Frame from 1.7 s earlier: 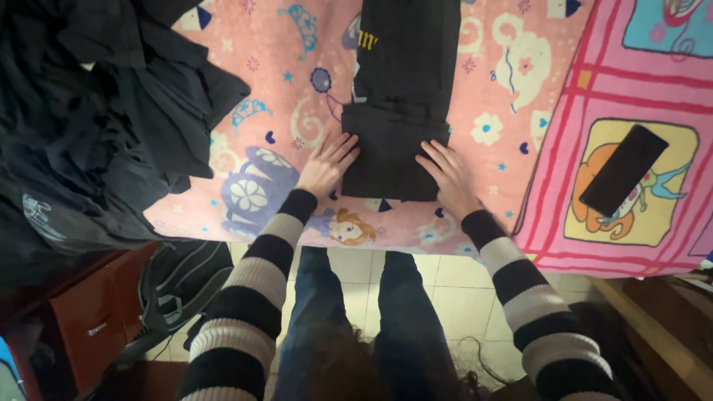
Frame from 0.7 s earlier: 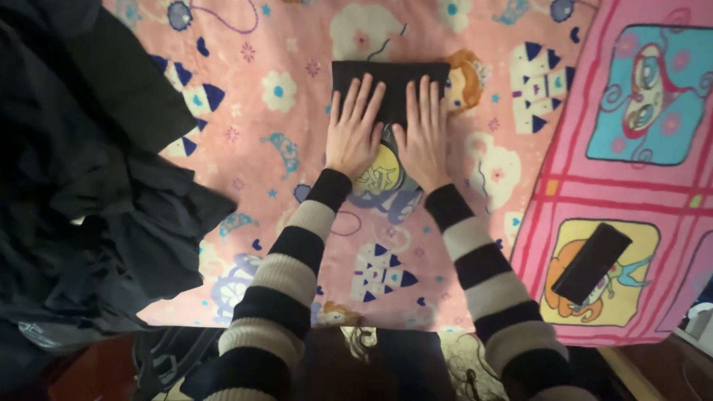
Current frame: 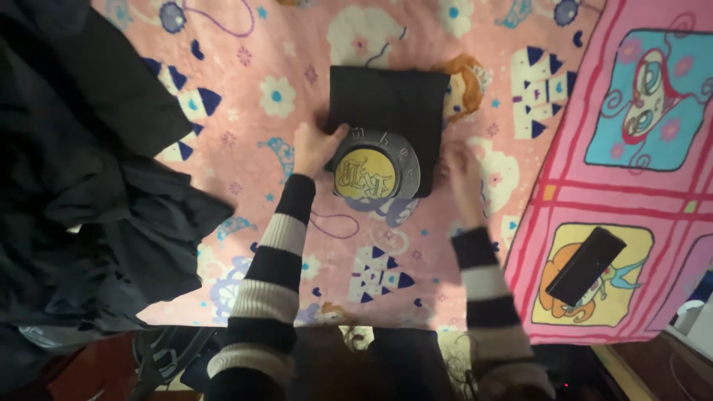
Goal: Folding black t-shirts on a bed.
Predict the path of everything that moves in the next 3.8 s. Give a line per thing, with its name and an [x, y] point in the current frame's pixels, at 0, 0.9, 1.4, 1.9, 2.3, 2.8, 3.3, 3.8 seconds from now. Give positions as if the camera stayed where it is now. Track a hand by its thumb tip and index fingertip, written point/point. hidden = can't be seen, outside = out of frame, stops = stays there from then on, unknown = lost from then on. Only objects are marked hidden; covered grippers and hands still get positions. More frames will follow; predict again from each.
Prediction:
black t-shirt with yellow Rata Blanca lettering: [385, 131] [392, 134] [421, 108] [402, 132] [415, 134] outside outside outside
left hand: [347, 122]/[334, 110] [320, 163]/[318, 148] [374, 158]/[370, 136] [377, 222]/[363, 205] [392, 136]/[361, 114] outside [389, 38]/[364, 19] [360, 220]/[364, 198]
right hand: [442, 153]/[445, 145] [462, 175]/[455, 169] [458, 115]/[470, 82] [472, 150]/[474, 139] [433, 161]/[451, 140] [520, 15]/outside [512, 138]/[549, 106] [440, 258]/[477, 227]

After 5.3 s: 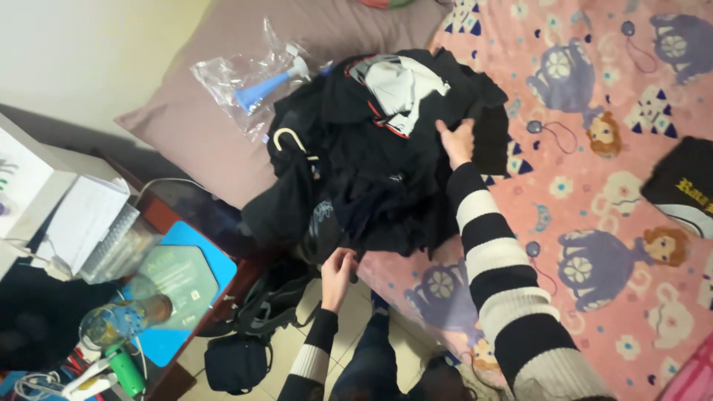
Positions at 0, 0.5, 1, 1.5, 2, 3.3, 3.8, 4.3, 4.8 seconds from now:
black t-shirt with anime face print: [457, 111] [468, 128] [624, 341] outside [689, 324] [605, 332] [594, 333] [573, 356] [589, 369]
left hand: [350, 253]/[355, 254] [383, 207]/[389, 204] [691, 359]/outside outside outside [506, 349]/[489, 327] [504, 356]/[498, 354] [482, 389]/[476, 382] outside/[591, 393]
right hand: [442, 122]/[465, 116] [515, 113]/[514, 119] outside outside outside outside outside outside outside

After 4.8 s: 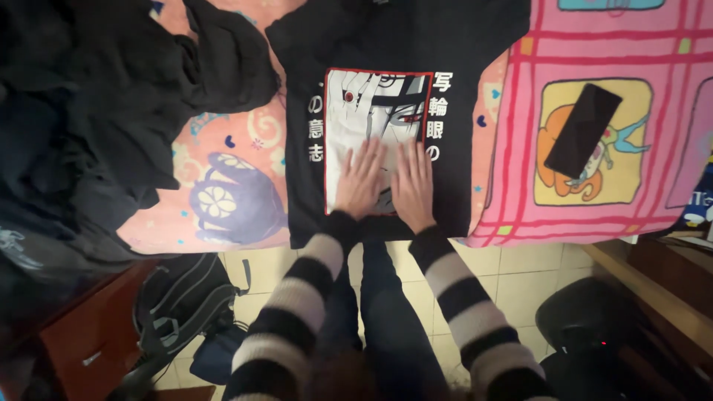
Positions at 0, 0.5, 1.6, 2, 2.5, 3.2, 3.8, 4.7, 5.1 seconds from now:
black t-shirt with anime face print: [381, 117] [377, 107] [377, 107] [382, 93] [363, 78] [356, 67] [356, 90] [377, 137] [378, 133]
black t-shirt with purple and yellow print: [221, 61] [184, 44] [136, 57] stops
left hand: [373, 175]/[374, 143] [245, 78]/[222, 33] [319, 31]/outside [267, 9]/[265, 8] outside/[198, 2] outside [281, 177]/[259, 154] [307, 200]/[287, 190] [312, 217]/[299, 215]
right hand: [398, 174]/[406, 146] [430, 169]/[446, 142] [426, 76]/[436, 44] outside outside outside [331, 70]/[330, 36] [367, 266]/[364, 256] [458, 202]/[475, 198]

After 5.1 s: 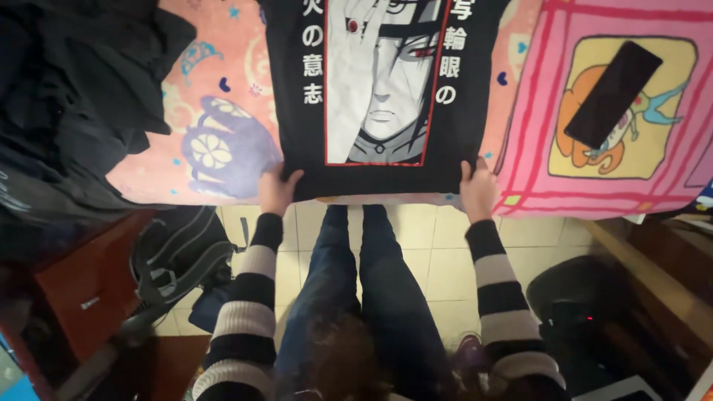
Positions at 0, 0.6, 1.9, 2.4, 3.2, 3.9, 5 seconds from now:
black t-shirt with anime face print: [381, 78] [382, 71] [366, 19] [342, 13] outside [401, 35] [348, 43]
left hand: [302, 172]/[289, 170] [363, 158]/[353, 125] outside outside outside unknown
right hand: [466, 161]/[485, 158] [406, 158]/[422, 125] [429, 1]/outside outside outside outside [391, 213]/[386, 193]

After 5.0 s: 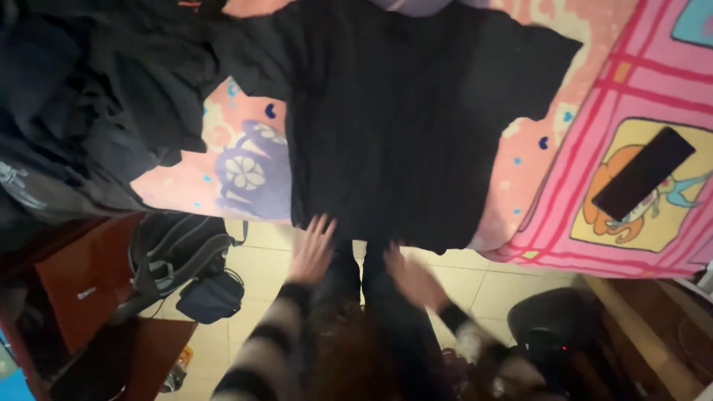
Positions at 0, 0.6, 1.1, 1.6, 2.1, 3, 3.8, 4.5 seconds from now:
black t-shirt with anime face print: [396, 123] [396, 123] [396, 123] [396, 123] [378, 126] [448, 111] [455, 120] [462, 138]
left hand: [330, 250]/[327, 222] [329, 134]/[320, 111] [360, 169]/[363, 158] [344, 267]/[343, 267] [312, 207]/[293, 197] [384, 256]/[385, 242] [430, 214]/[426, 194] [362, 266]/[359, 260]
right hand: [404, 262]/[402, 243] [402, 97]/[414, 73] [432, 184]/[432, 179] [423, 118]/[422, 122] [402, 99]/[401, 94] outside [466, 25]/[458, 6] [386, 164]/[387, 131]

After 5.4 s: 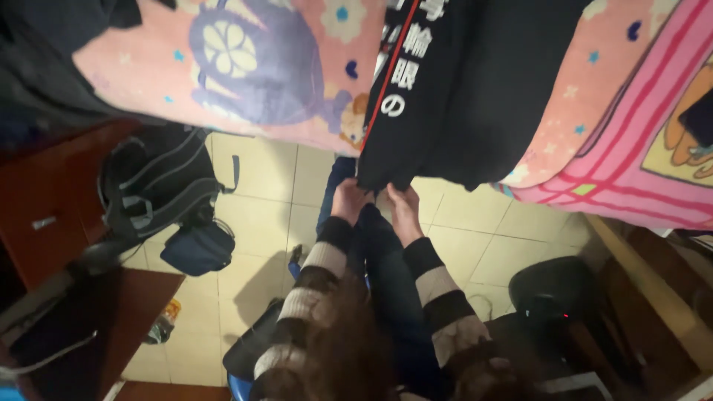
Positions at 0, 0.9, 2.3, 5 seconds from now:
black t-shirt with anime face print: [474, 78] [492, 58] outside outside
left hand: [352, 178]/[359, 175] [405, 108]/[401, 71] outside [351, 94]/[343, 96]
right hand: [388, 184]/[392, 174] [412, 91]/[430, 50] outside unknown

